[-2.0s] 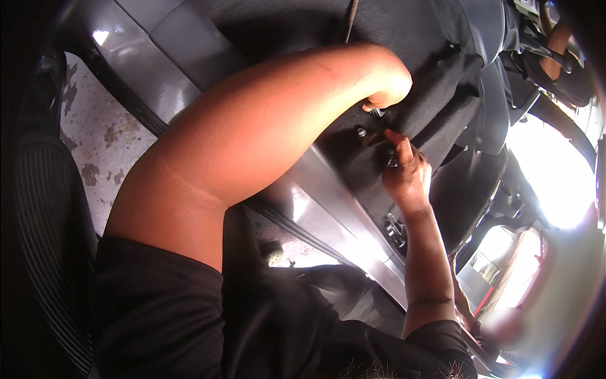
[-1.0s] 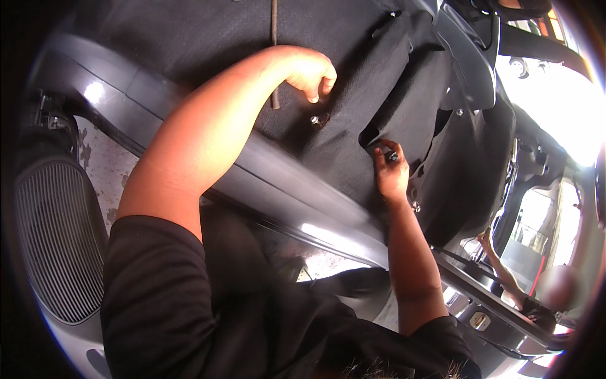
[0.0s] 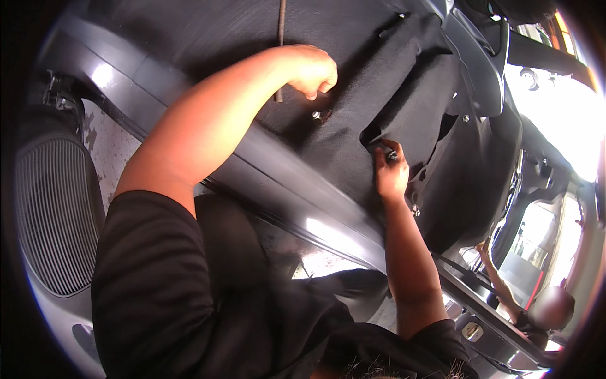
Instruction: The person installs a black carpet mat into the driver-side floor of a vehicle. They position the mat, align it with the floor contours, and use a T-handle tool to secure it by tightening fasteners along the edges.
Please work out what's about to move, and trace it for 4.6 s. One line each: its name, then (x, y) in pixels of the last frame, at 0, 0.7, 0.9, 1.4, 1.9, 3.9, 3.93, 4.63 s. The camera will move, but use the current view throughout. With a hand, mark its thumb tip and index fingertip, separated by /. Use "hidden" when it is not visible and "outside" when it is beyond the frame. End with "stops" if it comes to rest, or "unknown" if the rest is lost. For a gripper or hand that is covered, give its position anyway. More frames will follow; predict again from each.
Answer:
black lighter with metal top: (391, 156) (386, 152) (385, 153) (385, 153) (384, 152) (372, 141) stops
left hand: (308, 96)/(317, 87) (309, 94)/(311, 89) (311, 96)/(312, 89) (314, 94)/(312, 90) (312, 92)/(314, 89) (306, 92)/(304, 87) (306, 92)/(304, 89) (294, 75)/(286, 76)

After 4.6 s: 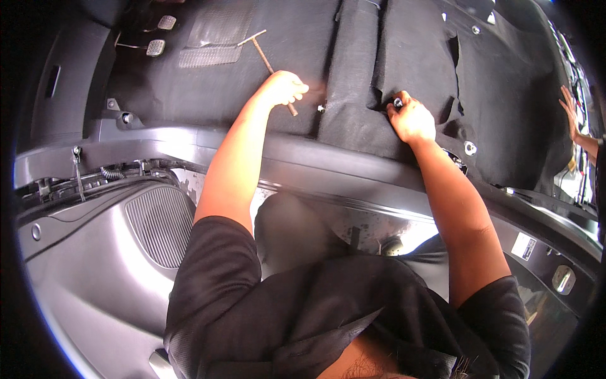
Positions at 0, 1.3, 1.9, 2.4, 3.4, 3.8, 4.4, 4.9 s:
black lighter with metal top: (398, 103) (408, 104) stops
left hand: (306, 89)/(302, 93) (323, 92)/(328, 93) (333, 94)/(330, 91) (329, 97)/(327, 96) (325, 87)/(321, 96) (322, 92)/(322, 92) stops

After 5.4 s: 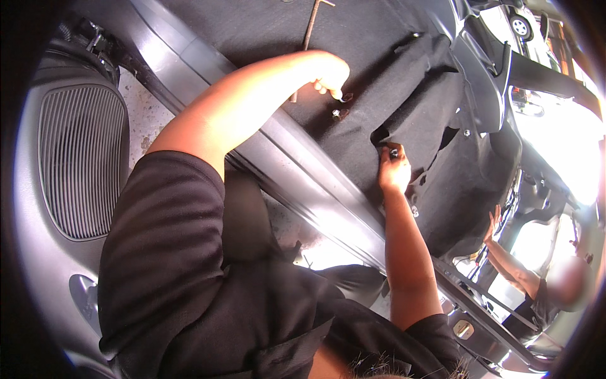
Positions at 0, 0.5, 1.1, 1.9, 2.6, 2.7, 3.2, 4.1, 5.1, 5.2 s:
black lighter with metal top: (393, 154) (390, 152) (392, 154) (393, 153) (393, 154) (393, 155) (393, 154) (396, 156) (369, 93) (370, 93)
left hand: (335, 97)/(323, 92) (330, 96)/(321, 86) (335, 101)/(344, 96) (347, 94)/(340, 91) (336, 97)/(332, 96) (335, 97)/(335, 97) (337, 99)/(338, 97) (332, 92)/(325, 89) (333, 96)/(330, 90) (333, 96)/(332, 92)
right hand: (385, 148)/(389, 147) (383, 146)/(387, 146) (383, 148)/(388, 147) (384, 147)/(388, 146) (384, 149)/(389, 148) (384, 149)/(389, 147) (384, 148)/(388, 147) (387, 150)/(396, 143) (363, 115)/(359, 94) (363, 115)/(360, 94)

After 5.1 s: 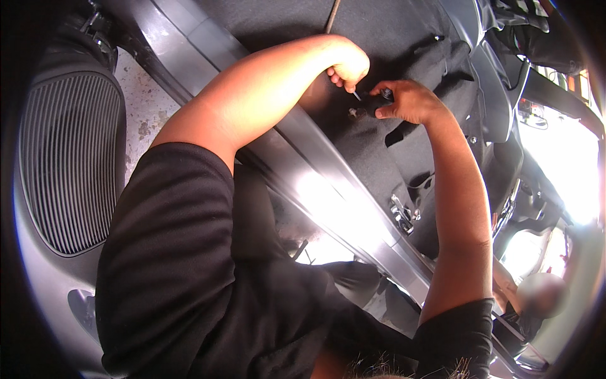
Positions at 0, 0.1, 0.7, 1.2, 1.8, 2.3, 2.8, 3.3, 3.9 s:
black lighter with metal top: (386, 94) (387, 94) (385, 93) (387, 94) (379, 95) (387, 98) (383, 93) (388, 97) (400, 101)

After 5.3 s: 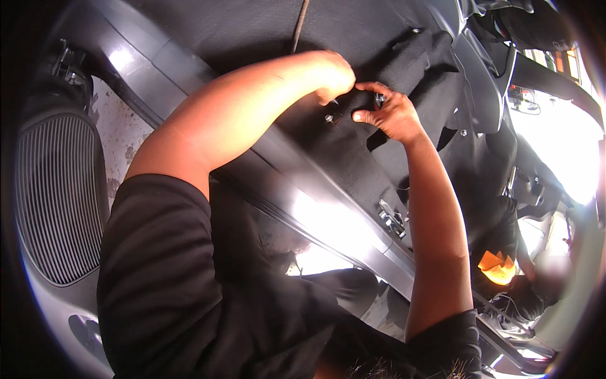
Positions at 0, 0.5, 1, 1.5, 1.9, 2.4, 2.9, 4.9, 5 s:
black lighter with metal top: (380, 99) (380, 97) (379, 98) (375, 98) (353, 86) (359, 102) (404, 221) (297, 168) (297, 168)
left hand: (318, 100)/(325, 93) (323, 100)/(329, 93) (324, 100)/(329, 93) (324, 94)/(328, 93) (313, 92)/(318, 85) (315, 92)/(321, 82) (316, 92)/(323, 82) (265, 77)/(252, 69) (265, 77)/(253, 69)
right hand: (352, 119)/(360, 88) (353, 118)/(361, 87) (353, 117)/(361, 87) (347, 117)/(356, 88) (335, 112)/(344, 79) (345, 119)/(354, 89) (396, 233)/(409, 214) (299, 175)/(313, 162) (299, 175)/(313, 162)

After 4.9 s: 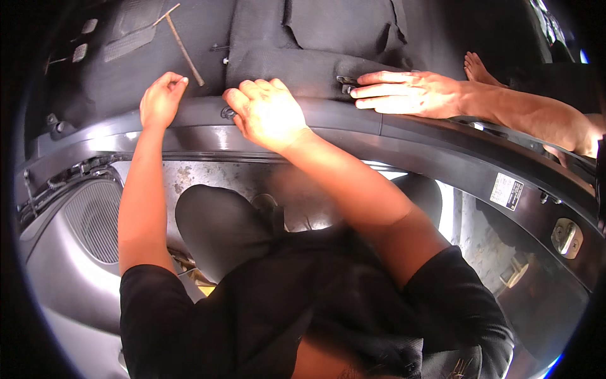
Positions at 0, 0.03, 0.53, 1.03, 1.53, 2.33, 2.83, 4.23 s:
black lighter with metal top: (228, 114) (228, 114) (232, 122) (231, 114) (228, 116) (225, 124) (222, 123) (235, 99)
left hand: (185, 80)/(179, 83) (185, 80)/(179, 83) (186, 84)/(180, 81) (190, 81)/(183, 78) (184, 81)/(177, 82) (178, 94)/(175, 92) (176, 95)/(173, 92) (191, 75)/(184, 79)
right hand: (241, 117)/(234, 100) (241, 117)/(235, 100) (242, 120)/(234, 102) (240, 112)/(239, 101) (241, 114)/(237, 107) (236, 123)/(238, 118) (230, 122)/(235, 117) (243, 102)/(244, 88)

